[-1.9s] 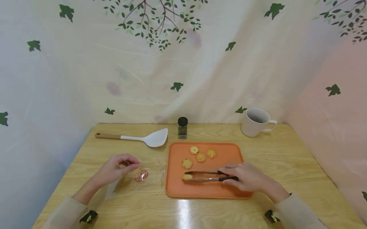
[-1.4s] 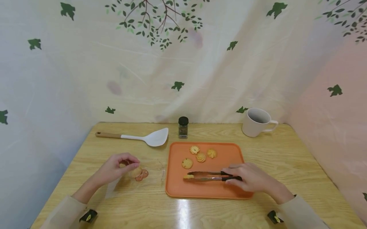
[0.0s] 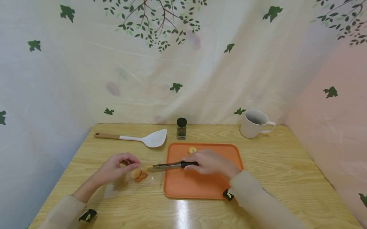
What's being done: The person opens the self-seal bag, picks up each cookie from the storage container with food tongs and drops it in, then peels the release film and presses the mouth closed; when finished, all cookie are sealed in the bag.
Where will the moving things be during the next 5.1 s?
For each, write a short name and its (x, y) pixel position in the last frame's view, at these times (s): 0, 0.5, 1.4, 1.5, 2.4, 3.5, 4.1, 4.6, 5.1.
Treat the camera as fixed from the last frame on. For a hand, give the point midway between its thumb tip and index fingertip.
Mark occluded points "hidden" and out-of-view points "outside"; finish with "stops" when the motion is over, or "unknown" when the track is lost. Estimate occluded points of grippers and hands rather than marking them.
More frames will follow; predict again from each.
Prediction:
metal tongs with black handles: (173, 166) (169, 164) (171, 166) (173, 166) (204, 163) (207, 165) (209, 167) (211, 168) (214, 170)
round chocolate chip cookie: (185, 163) (185, 163) (185, 163) (185, 163) (185, 163) (186, 166) (188, 168) stops
right hand: (185, 169) (181, 167) (183, 166) (184, 166) (212, 165) (215, 165) (217, 167) (218, 168) (222, 170)

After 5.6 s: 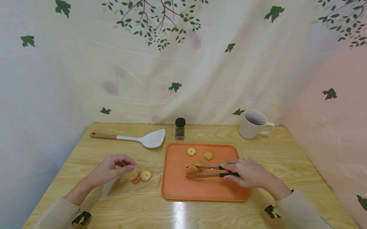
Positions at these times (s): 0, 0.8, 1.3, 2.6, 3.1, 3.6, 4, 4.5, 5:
metal tongs with black handles: (213, 172) (213, 170) (187, 166) (161, 167) (157, 171) (160, 167) (165, 167) (184, 168) (207, 166)
round chocolate chip cookie: (192, 170) (191, 169) (164, 167) (138, 171) (136, 177) (136, 182) stops
right hand: (222, 172) (223, 171) (197, 167) (170, 169) (167, 171) (170, 169) (177, 170) (193, 168) (217, 167)

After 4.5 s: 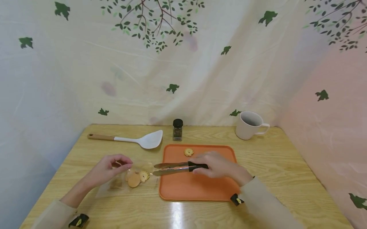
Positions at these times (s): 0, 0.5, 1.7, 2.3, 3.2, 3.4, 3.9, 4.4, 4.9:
metal tongs with black handles: (181, 168) (204, 165) (219, 169) (220, 170) (220, 169) (221, 169) (221, 168) (218, 168) (200, 167)
swirl butter cookie: (195, 165) (195, 165) (195, 165) (195, 165) (195, 167) (195, 167) (195, 167) (192, 167) (174, 167)
right hand: (190, 167) (214, 166) (227, 171) (229, 173) (229, 171) (230, 170) (230, 170) (227, 169) (209, 169)

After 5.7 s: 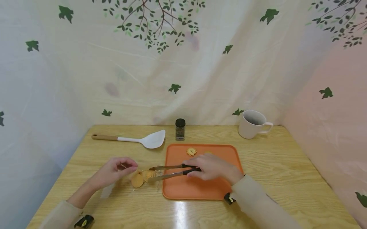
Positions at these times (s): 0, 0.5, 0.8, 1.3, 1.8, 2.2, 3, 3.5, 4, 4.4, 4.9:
metal tongs with black handles: (175, 171) (166, 172) (160, 173) (161, 173) (163, 172) (172, 169) (221, 155) (233, 158) stops
swirl butter cookie: (149, 176) (143, 176) (139, 179) (147, 178) (155, 176) stops
right hand: (188, 174) (179, 173) (171, 175) (172, 174) (175, 172) (185, 169) (229, 157) (240, 162) stops

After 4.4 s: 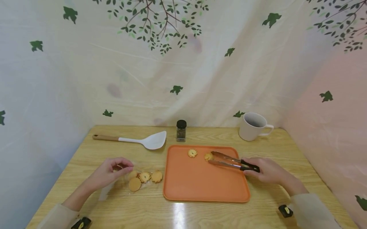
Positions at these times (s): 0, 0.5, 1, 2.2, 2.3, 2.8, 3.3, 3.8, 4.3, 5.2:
metal tongs with black handles: (234, 162) (234, 161) (232, 161) (231, 160) (230, 160) (229, 161) (221, 160) (221, 161) (198, 170) (173, 174)
ridged golden cookie: (209, 157) (209, 157) (209, 157) (207, 157) (205, 157) (200, 157) (198, 157) (196, 158) (174, 171) (150, 179)
right hand: (242, 166) (242, 166) (240, 168) (238, 165) (238, 165) (236, 165) (229, 163) (228, 166) (207, 172) (187, 176)

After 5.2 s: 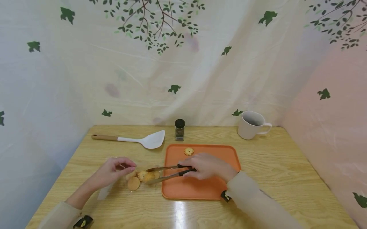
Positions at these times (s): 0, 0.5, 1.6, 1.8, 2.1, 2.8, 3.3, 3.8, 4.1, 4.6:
metal tongs with black handles: (171, 172) (164, 171) (171, 167) (175, 166) (182, 160) (202, 154) (212, 152) stops
right hand: (185, 174) (176, 172) (185, 169) (186, 168) (191, 160) (211, 156) (220, 154) (222, 155) (222, 158) (220, 159)

